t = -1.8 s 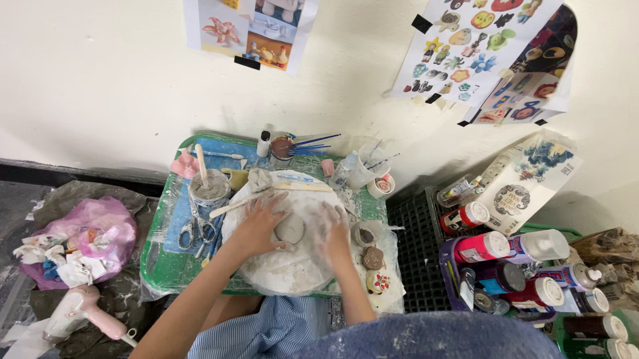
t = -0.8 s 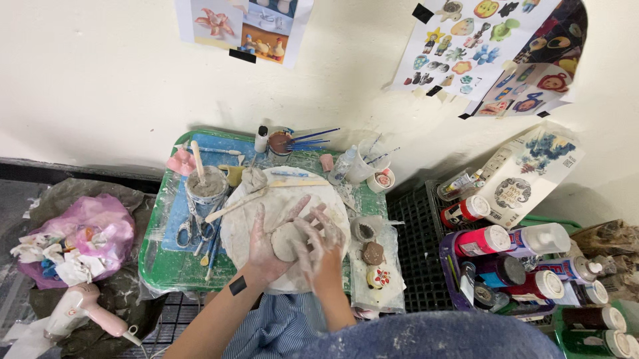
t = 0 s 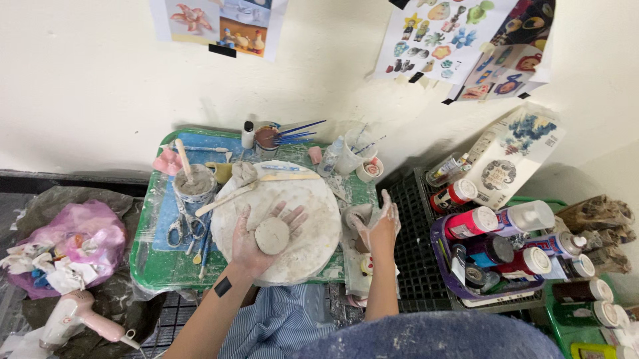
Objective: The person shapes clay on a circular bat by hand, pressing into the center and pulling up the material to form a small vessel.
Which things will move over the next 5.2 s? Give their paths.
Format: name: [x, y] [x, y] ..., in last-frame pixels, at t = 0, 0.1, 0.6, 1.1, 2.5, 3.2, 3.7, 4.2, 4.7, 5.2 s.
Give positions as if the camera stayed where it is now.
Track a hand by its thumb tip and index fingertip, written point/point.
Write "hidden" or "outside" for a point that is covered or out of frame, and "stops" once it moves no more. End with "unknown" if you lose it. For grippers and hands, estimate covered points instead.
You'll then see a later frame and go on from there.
grey clay piece (disc / ball): [272, 236] [269, 236] [271, 238] [272, 240] [271, 232] [264, 236] [243, 234] [239, 239] [228, 206] [243, 199]
small grey clay vessel: [358, 218] [360, 218] [361, 217] [380, 213] [287, 228] [375, 209] [361, 220] stops
rough lump of spare clay: [245, 174] [245, 174] [245, 174] [245, 174] [245, 174] [245, 174] [245, 174] [246, 171] [251, 183] [276, 182]
left hand: [244, 205]/[284, 201] [246, 204]/[279, 202] [249, 205]/[284, 206] [250, 207]/[289, 209] [248, 207]/[282, 202] [238, 210]/[272, 204] [211, 210]/[251, 201] [206, 218]/[241, 206] [191, 183]/[233, 169] [212, 174]/[249, 164]
right hand: [351, 219]/[385, 192] [347, 225]/[378, 194] [348, 228]/[374, 199] [370, 221]/[389, 196] [283, 250]/[314, 192] [359, 219]/[398, 189] [352, 236]/[385, 193] [258, 176]/[258, 152] [261, 186]/[255, 169] [277, 191]/[277, 181]

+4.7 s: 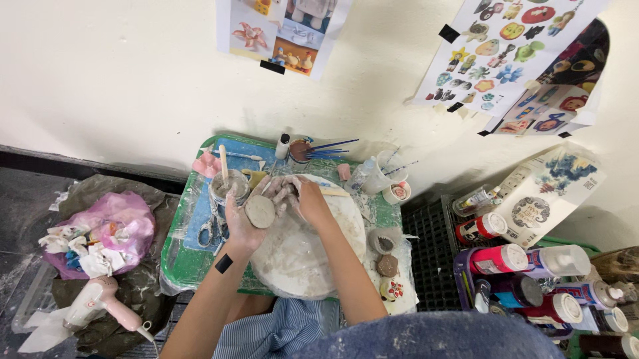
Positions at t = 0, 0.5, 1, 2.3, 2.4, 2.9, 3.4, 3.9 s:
grey clay piece (disc / ball): [260, 210] [274, 206] [287, 221] [304, 248] [304, 246] [296, 235] [279, 236] [283, 239]
rough lump of spare clay: [286, 191] [308, 193] [310, 186] [310, 186] [310, 186] [310, 186] [306, 188] [303, 189]
left hand: [231, 185]/[268, 176] [250, 179]/[283, 173] [266, 192]/[303, 187] [281, 229]/[297, 205] [288, 233]/[307, 213] [284, 223]/[302, 214] [262, 226]/[287, 217] [265, 232]/[288, 221]
right hand: [292, 195]/[288, 178] [306, 202]/[308, 192] [307, 223]/[317, 206] [314, 231]/[304, 229] [332, 224]/[319, 231] [318, 220]/[327, 198] [313, 204]/[316, 189] [305, 199]/[311, 187]

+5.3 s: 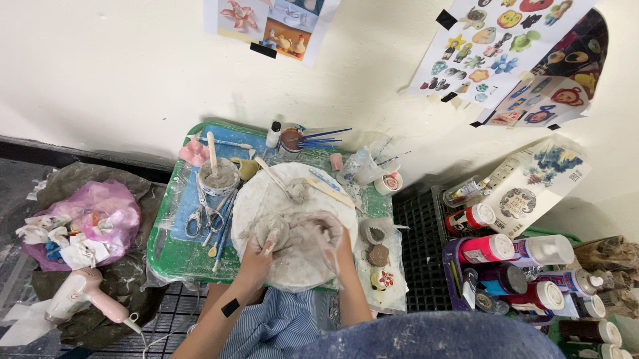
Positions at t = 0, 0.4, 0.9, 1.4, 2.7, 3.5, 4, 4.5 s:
grey clay piece (disc / ball): [273, 234] [288, 237] [291, 236] [274, 226] [277, 223] [297, 236] [293, 219] [271, 233]
left hand: [273, 238]/[272, 228] [260, 229]/[289, 220] [270, 236]/[287, 233] [286, 226]/[289, 210] [265, 202]/[274, 219] [280, 245]/[292, 208] [270, 221]/[281, 201] [261, 213]/[266, 221]
right hand: [308, 225]/[307, 218] [292, 234]/[297, 210] [293, 230]/[295, 220] [321, 224]/[310, 201] [297, 236]/[299, 214] [296, 240]/[298, 226] [316, 235]/[302, 203] [357, 226]/[340, 227]

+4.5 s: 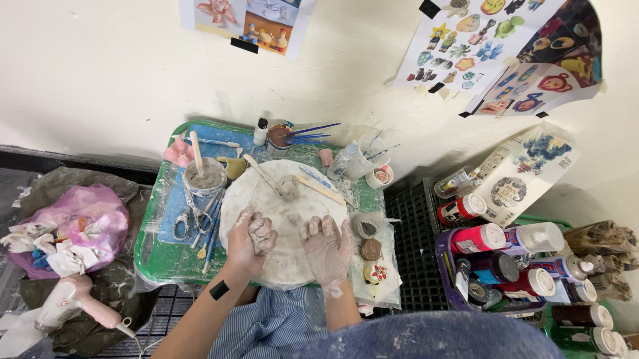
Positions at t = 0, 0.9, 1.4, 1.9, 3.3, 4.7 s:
grey clay piece (disc / ball): [260, 232] [301, 243] [238, 221] [295, 239] [298, 227] [307, 228]
left hand: [248, 212]/[254, 220] [292, 258]/[302, 238] [240, 217]/[246, 204] [300, 249]/[293, 233] [306, 256]/[295, 228] [280, 231]/[281, 228]
right hand: [346, 220]/[328, 223] [318, 231]/[306, 225] [356, 217]/[318, 226] [314, 224]/[295, 218] [322, 223]/[306, 210] [310, 225]/[306, 214]

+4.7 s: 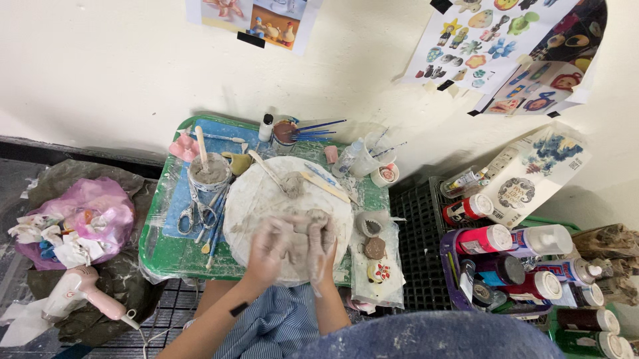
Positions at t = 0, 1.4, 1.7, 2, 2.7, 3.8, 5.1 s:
grey clay piece (disc / ball): [313, 225] [282, 226] [289, 228] [288, 230] [288, 235] [273, 227] [270, 225]
left hand: [287, 228]/[288, 224] [294, 229]/[293, 217] [297, 232]/[289, 217] [297, 232]/[287, 215] [295, 234]/[288, 225] [266, 206]/[275, 215] [280, 225]/[283, 220]
right hand: [317, 222]/[313, 211] [317, 223]/[312, 207] [310, 226]/[303, 213] [299, 233]/[295, 225] [303, 229]/[297, 227] [339, 223]/[327, 203] [319, 222]/[300, 209]

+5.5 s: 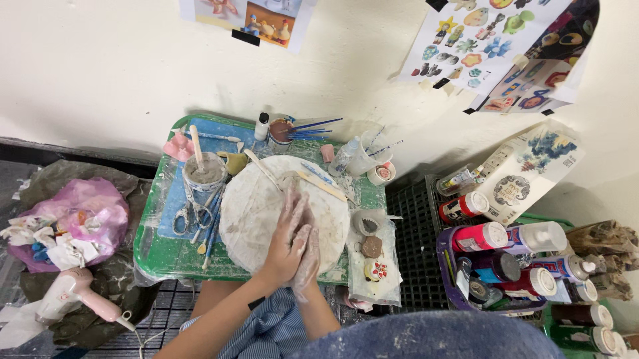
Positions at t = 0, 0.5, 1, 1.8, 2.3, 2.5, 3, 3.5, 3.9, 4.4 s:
grey clay piece (disc / ball): [302, 242] [307, 249] [309, 233] [278, 229] [291, 216] [284, 222] [280, 228] [286, 239] [287, 234] [299, 243]
left hand: [306, 228]/[305, 196] [300, 231]/[311, 208] [305, 233]/[311, 204] [272, 205]/[294, 185] [280, 208]/[283, 185] [289, 212]/[287, 190] [272, 203]/[281, 188] [274, 211]/[283, 183] [268, 218]/[281, 195] [293, 217]/[309, 205]
right hand: [315, 226]/[304, 202] [320, 224]/[331, 190] [328, 216]/[330, 181] [253, 246]/[282, 177] [294, 227]/[310, 173] [324, 206]/[307, 187] [299, 214]/[287, 202] [291, 216]/[295, 198] [304, 205]/[312, 175] [309, 218]/[331, 182]

